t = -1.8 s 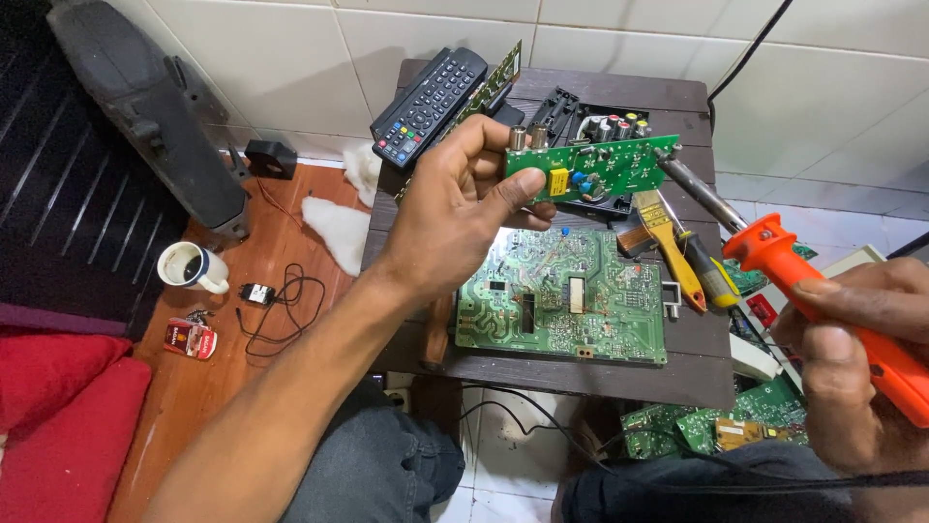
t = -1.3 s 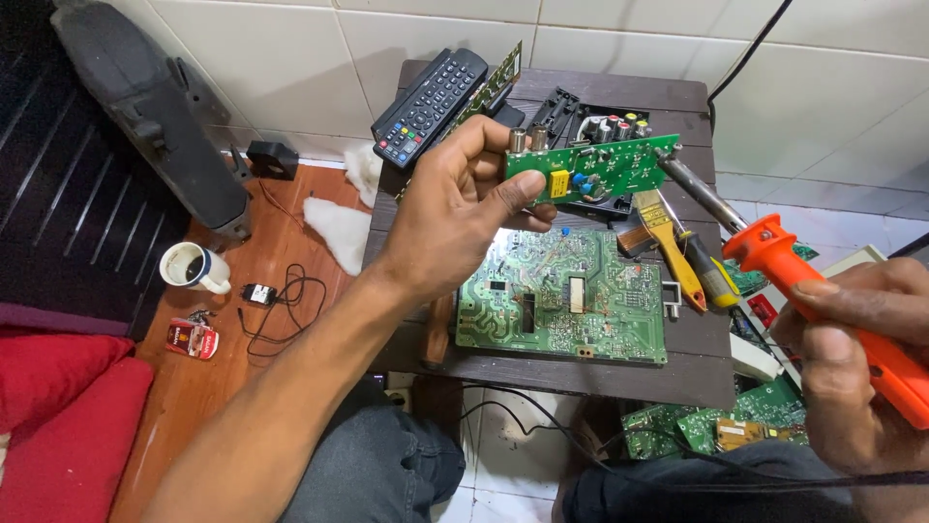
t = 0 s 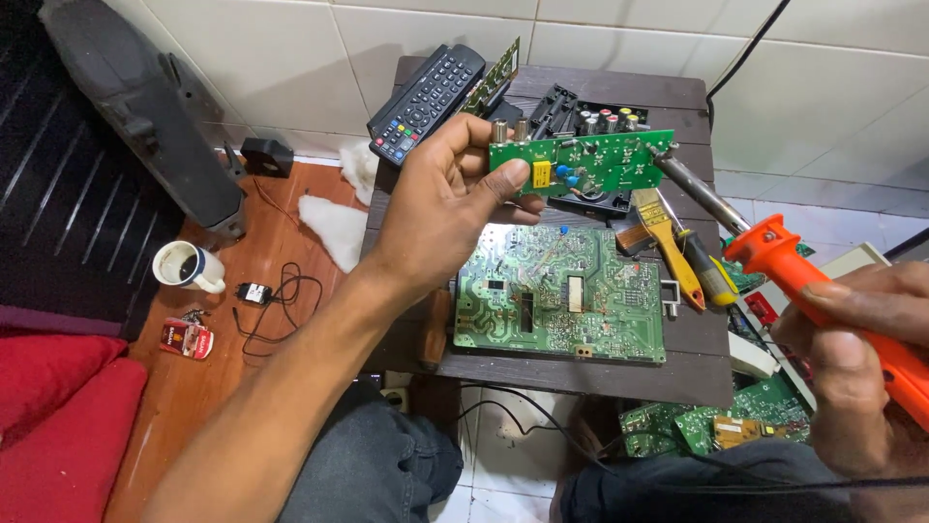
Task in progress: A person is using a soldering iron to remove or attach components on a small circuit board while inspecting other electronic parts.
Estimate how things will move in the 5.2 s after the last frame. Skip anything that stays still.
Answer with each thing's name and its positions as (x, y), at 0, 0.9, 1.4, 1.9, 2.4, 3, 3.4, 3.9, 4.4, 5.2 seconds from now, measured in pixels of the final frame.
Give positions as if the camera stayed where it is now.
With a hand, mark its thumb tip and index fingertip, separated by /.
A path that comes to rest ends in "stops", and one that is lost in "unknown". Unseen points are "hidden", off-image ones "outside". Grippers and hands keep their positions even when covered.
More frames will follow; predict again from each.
small green circuit board: (581, 163) (586, 168) (589, 170) (588, 170) (580, 167) (579, 172) (580, 175) (572, 178) (565, 176) (563, 187)
orange soldering iron: (795, 272) (795, 274) (795, 270) (784, 276) (767, 277) (774, 275) (777, 274) (771, 273) (779, 271) (756, 286)
left hand: (519, 167)/(516, 154) (527, 178)/(524, 156) (535, 188)/(530, 160) (533, 188)/(528, 162) (529, 188)/(526, 159) (528, 189)/(523, 163) (528, 192)/(520, 165) (516, 187)/(512, 162) (508, 177)/(505, 159) (512, 189)/(508, 167)
right hand: (837, 333)/(834, 283) (839, 329)/(834, 283) (836, 325)/(830, 279) (786, 335)/(787, 289) (764, 349)/(773, 291) (792, 339)/(777, 299) (800, 341)/(789, 299) (789, 332)/(798, 289) (816, 327)/(813, 279) (777, 347)/(767, 305)

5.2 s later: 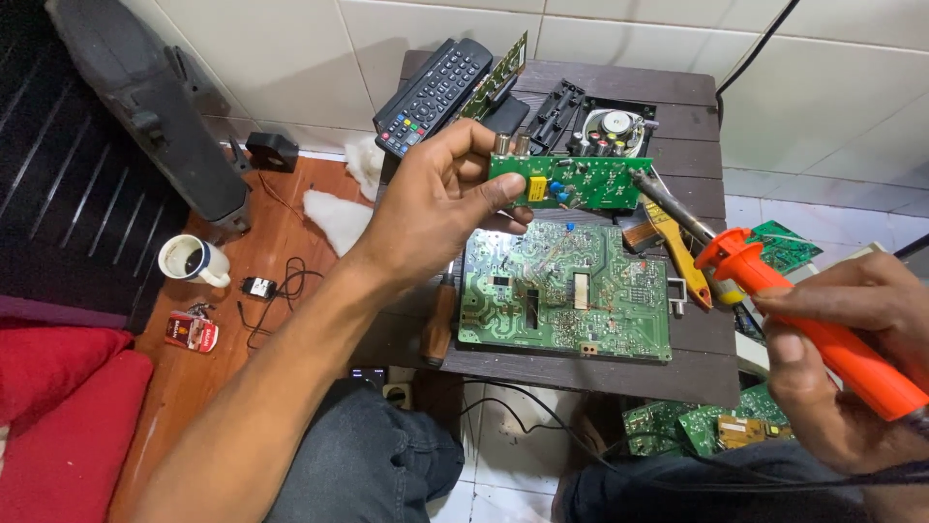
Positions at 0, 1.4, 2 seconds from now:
small green circuit board: (569, 182) (522, 259) (522, 261)
orange soldering iron: (764, 283) (772, 237) (766, 214)
left hand: (517, 184)/(513, 161) (476, 240)/(467, 221) (483, 220)/(477, 190)
right hand: (784, 346)/(775, 303) (819, 251)/(808, 222) (798, 238)/(792, 205)

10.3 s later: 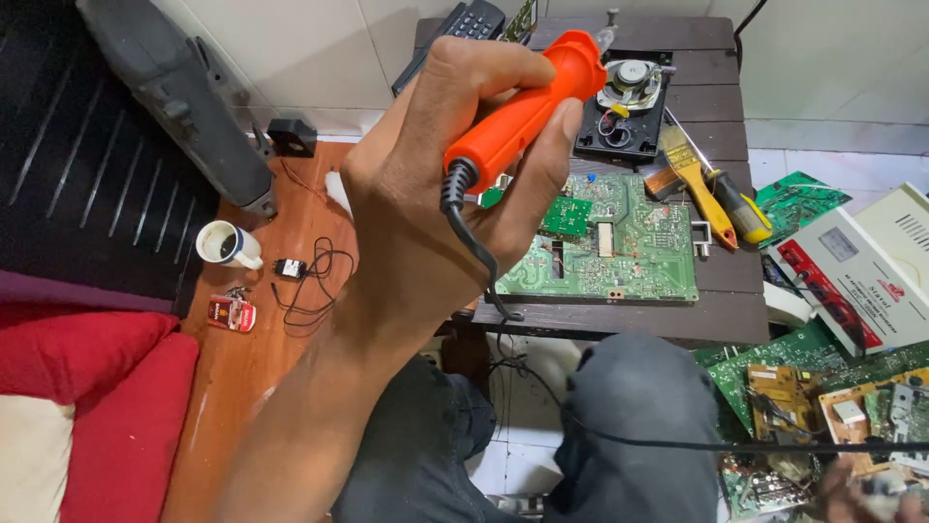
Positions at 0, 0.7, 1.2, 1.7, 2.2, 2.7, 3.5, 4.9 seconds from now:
orange soldering iron: (531, 110) (558, 106) (582, 65) (565, 35) (643, 88) (643, 98) (620, 90) (647, 78)
round metal component with yellow pin face: hidden (790, 218) (739, 186) (714, 164) (691, 167) (679, 167) (682, 140) (688, 136)
left hand: (565, 109)/(536, 79) (587, 107)/(558, 74) (615, 76)/(581, 25) (624, 70)/(622, 18) (686, 191)/(672, 132) (669, 185)/(671, 140) (653, 157)/(650, 121) (659, 144)/(676, 112)

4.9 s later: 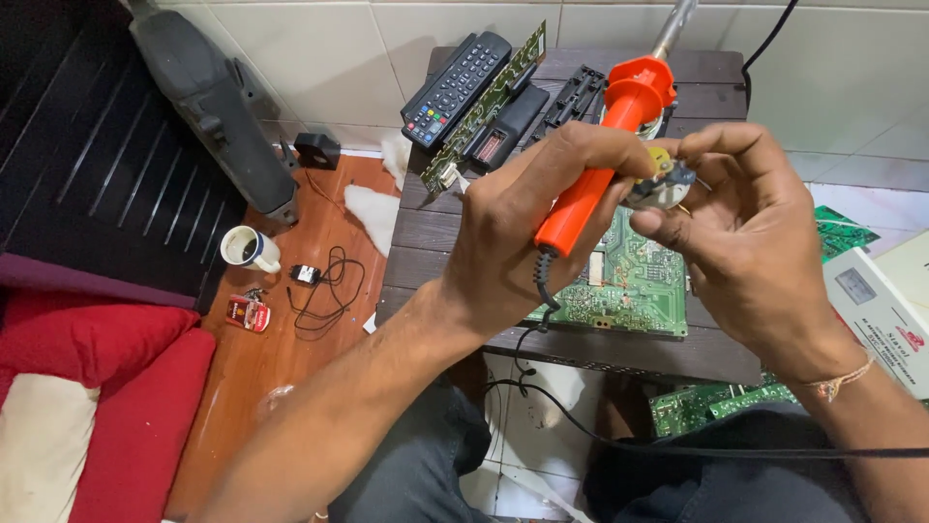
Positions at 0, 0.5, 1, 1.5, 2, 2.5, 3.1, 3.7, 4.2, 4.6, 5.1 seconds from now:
orange soldering iron: (617, 128) (618, 131) (613, 125) (608, 125) (609, 126) (599, 125) (517, 220) (518, 217) (517, 222) stops
round metal component with yellow pin face: (662, 177) (654, 187) (678, 174) (667, 183) (660, 190) (655, 193) (687, 164) (684, 165) (682, 169) stops
left hand: (630, 185)/(638, 160) (626, 188)/(634, 167) (622, 191)/(629, 160) (616, 191)/(628, 160) (616, 189)/(625, 162) (615, 189)/(620, 154) (544, 221)/(536, 186) (530, 209)/(536, 190) (540, 211)/(542, 192) stops
right hand: (648, 228)/(688, 151) (636, 235)/(640, 148) (656, 216)/(704, 136) (642, 234)/(702, 143) (656, 237)/(696, 175) (648, 239)/(701, 182) (669, 208)/(738, 158) (665, 213)/(732, 160) (664, 218)/(730, 166) stops

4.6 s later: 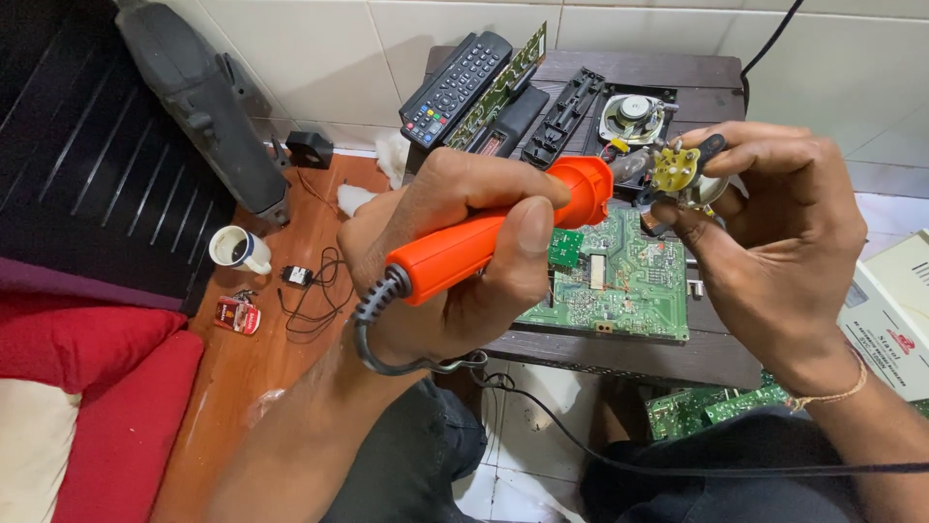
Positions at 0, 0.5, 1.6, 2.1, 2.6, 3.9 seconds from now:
orange soldering iron: (515, 225) (513, 229) (522, 241) (520, 246) (480, 239) (492, 256)
left hand: (542, 214)/(540, 194) (544, 216)/(538, 193) (551, 214)/(546, 205) (550, 224)/(545, 209) (518, 216)/(503, 196) (526, 232)/(520, 216)
right hand: (662, 218)/(727, 166) (661, 219)/(723, 168) (664, 221)/(718, 167) (667, 221)/(718, 170) (667, 228)/(722, 165) (668, 224)/(703, 164)

